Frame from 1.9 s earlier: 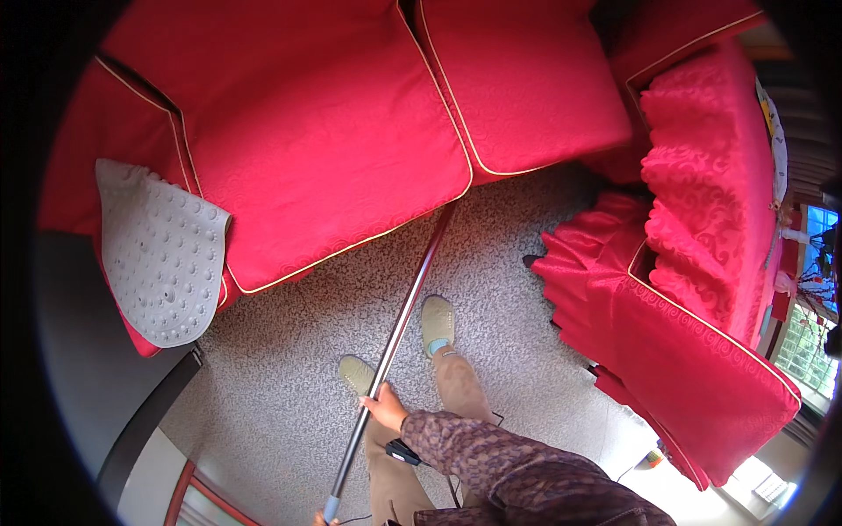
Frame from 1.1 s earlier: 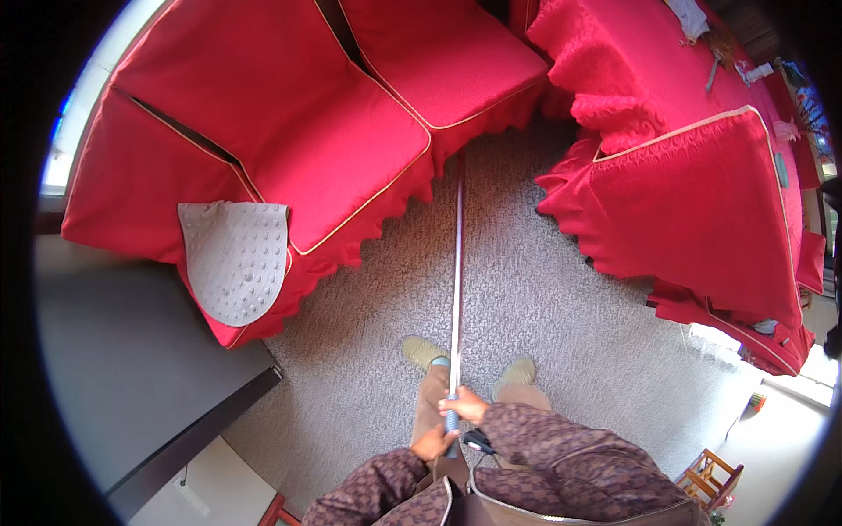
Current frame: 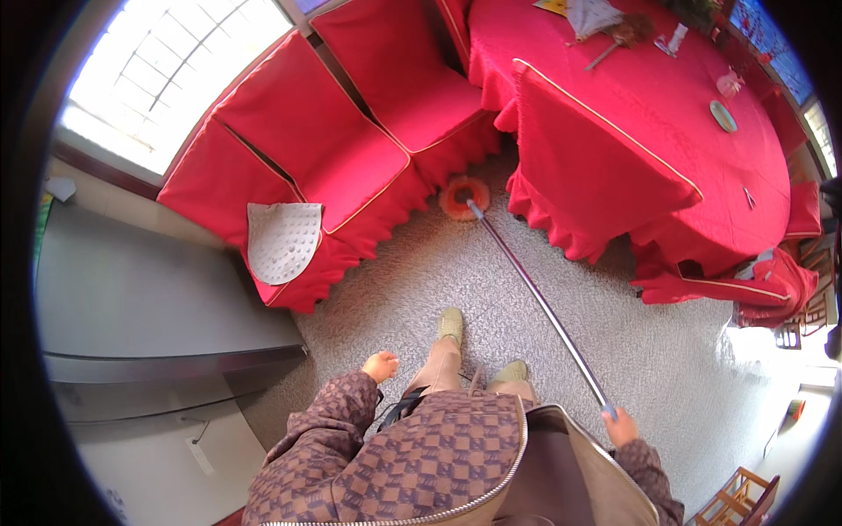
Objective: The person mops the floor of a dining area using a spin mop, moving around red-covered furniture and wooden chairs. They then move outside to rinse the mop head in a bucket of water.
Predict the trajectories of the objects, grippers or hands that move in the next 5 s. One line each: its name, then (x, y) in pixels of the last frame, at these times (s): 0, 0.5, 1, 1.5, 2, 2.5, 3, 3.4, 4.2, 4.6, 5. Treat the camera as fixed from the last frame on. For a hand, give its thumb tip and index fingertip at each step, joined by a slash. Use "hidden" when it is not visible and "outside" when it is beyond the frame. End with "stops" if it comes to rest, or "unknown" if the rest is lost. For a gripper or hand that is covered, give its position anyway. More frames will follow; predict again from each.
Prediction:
spin mop with metal pole and orange head: (533, 288) (488, 225) (525, 278) (501, 302) (435, 263) (429, 279) (455, 326) (426, 280) (450, 320) (406, 348) (366, 313)
left hand: (398, 360)/(397, 360) (331, 410)/(332, 408) (428, 357)/(426, 353) (565, 382)/(574, 370) (471, 328)/(475, 319) (411, 373)/(416, 360) (502, 401)/(511, 399) (437, 328)/(446, 313) (500, 365)/(502, 356) (469, 374)/(470, 366) (401, 351)/(405, 344)
right hand: (604, 417)/(614, 415) (531, 316)/(534, 296) (602, 430)/(608, 426) (649, 453)/(650, 442) (518, 406)/(529, 386) (488, 422)/(498, 397) (562, 496)/(571, 472) (507, 392)/(514, 372) (593, 477)/(602, 446) (585, 465)/(584, 426) (466, 451)/(472, 426)

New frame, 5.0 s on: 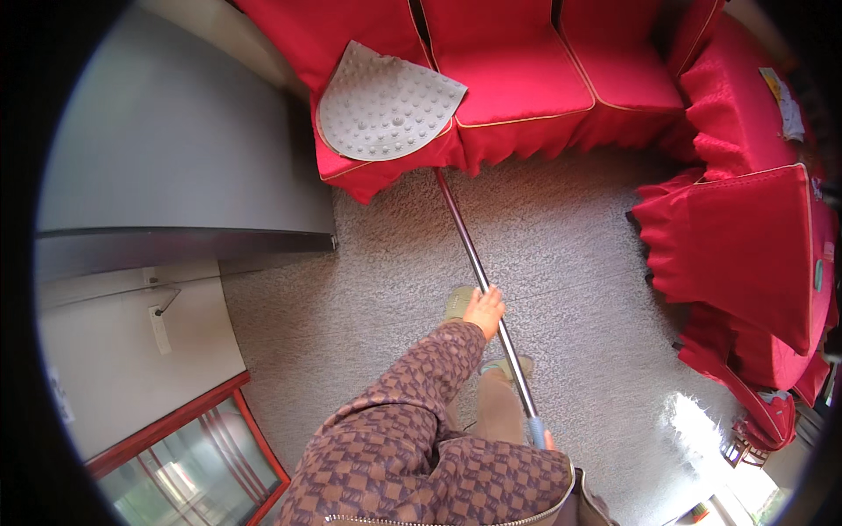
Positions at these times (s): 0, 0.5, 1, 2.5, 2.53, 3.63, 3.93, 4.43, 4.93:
spin mop with metal pole and orange head: (471, 250) (445, 237) (472, 284) (240, 232) (234, 233) (160, 244) (178, 210) (185, 209) (173, 257)
left hand: (495, 315)/(500, 306) (462, 300)/(468, 292) (497, 345)/(501, 340) (342, 228)/(333, 228) (337, 232)/(328, 231) (231, 223)/(249, 220) (257, 175)/(257, 175) (263, 181)/(261, 183) (255, 238)/(251, 244)
right hand: (530, 456)/(546, 431) (482, 382)/(490, 353) (540, 442)/(548, 414) (267, 452)/(253, 424) (255, 465)/(237, 436) (128, 411)/(116, 388) (119, 328)/(109, 309) (140, 330)/(125, 325) (103, 452)/(84, 433)

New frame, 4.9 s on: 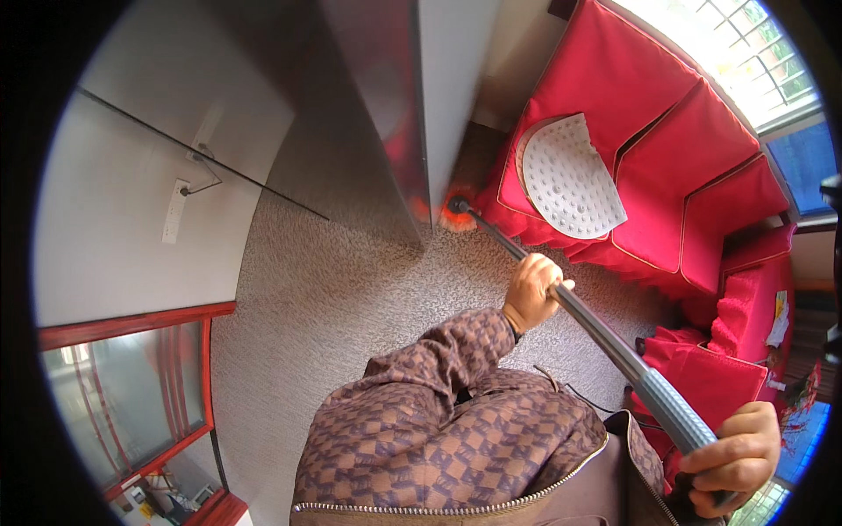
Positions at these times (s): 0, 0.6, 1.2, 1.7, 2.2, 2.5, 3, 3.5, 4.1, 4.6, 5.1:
spin mop with metal pole and orange head: (510, 246) (564, 347) (652, 489) (635, 516) (632, 517) (643, 517) (636, 469) (652, 441) outside outside (584, 503)
left hand: (570, 282)/(556, 280) (578, 370)/(578, 364) (633, 465)/(644, 462) unknown
right hand: (686, 485)/(699, 479) outside outside outside outside outside outside (613, 525)/(617, 523) outside outside outside

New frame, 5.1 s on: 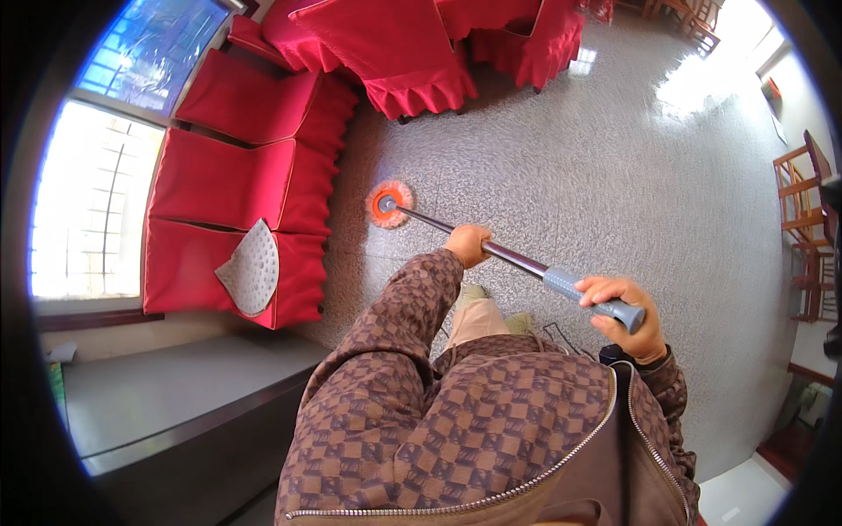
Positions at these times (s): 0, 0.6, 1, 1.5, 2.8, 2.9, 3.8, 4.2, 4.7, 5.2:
spin mop with metal pole and orange head: (445, 227) (566, 227) (403, 233) (472, 260) (723, 238) (729, 231) (757, 165) (753, 138) (767, 179) (799, 221)
left hand: (490, 253)/(484, 247) (620, 287)/(612, 277) (470, 257)/(462, 254) (546, 310)/(539, 302) (722, 295)/(717, 286) (732, 292)/(723, 283) (761, 226)/(759, 218) (750, 184)/(748, 179) (750, 216)/(755, 210) (787, 263)/(783, 256)
right hand: (597, 320)/(598, 304) (738, 467)/(760, 429) (595, 308)/(603, 253) (733, 442)/(762, 396) (799, 374)/(797, 370) (807, 367)/(801, 371) (840, 254)/(841, 259) (814, 217)/(815, 218) (806, 264)/(809, 263) unknown

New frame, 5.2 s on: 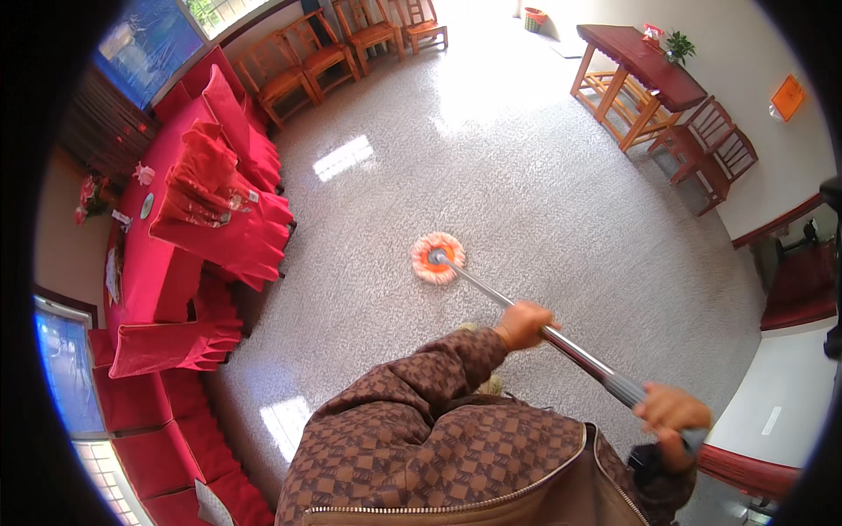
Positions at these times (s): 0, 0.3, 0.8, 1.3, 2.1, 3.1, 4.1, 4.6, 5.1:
spin mop with metal pole and orange head: (503, 301) (472, 211) (497, 122) (480, 88) (510, 41) (544, 170) (525, 176) (567, 131) (643, 176)
left hand: (555, 329)/(539, 328) (499, 244)/(495, 232) (544, 156)/(536, 155) (511, 126)/(509, 108) (473, 200)/(462, 188) (610, 211)/(604, 206) (586, 206)/(572, 210) (588, 176)/(582, 159) (655, 218)/(653, 214)
right hand: (658, 436)/(660, 433) (551, 290)/(556, 287) (603, 143)/(604, 142) (527, 110)/(530, 104) (535, 42)/(536, 43) (762, 129)/(763, 150) (731, 110)/(736, 120) (640, 167)/(642, 165) (744, 228)/(745, 226)

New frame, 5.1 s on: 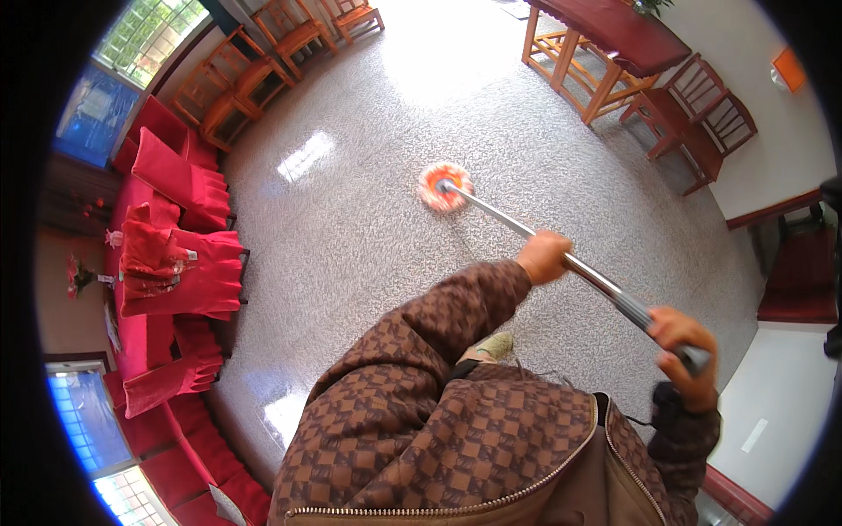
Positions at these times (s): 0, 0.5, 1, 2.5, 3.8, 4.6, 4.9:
spin mop with metal pole and orange head: (520, 229) (544, 189) (527, 94) (664, 100) (625, 39) (704, 107) (702, 125)
left hand: (565, 264)/(562, 259) (579, 224)/(567, 222) (559, 143)/(556, 126) (688, 149)/(680, 147) (650, 84)/(641, 80) (706, 151)/(700, 146) (695, 163)/(692, 156)
right hand: (659, 361)/(667, 352) (665, 298)/(668, 300) (636, 146)/(640, 141) (768, 148)/(769, 147) (687, 50)/(694, 50) (765, 146)/(770, 145) (747, 180)/(753, 179)

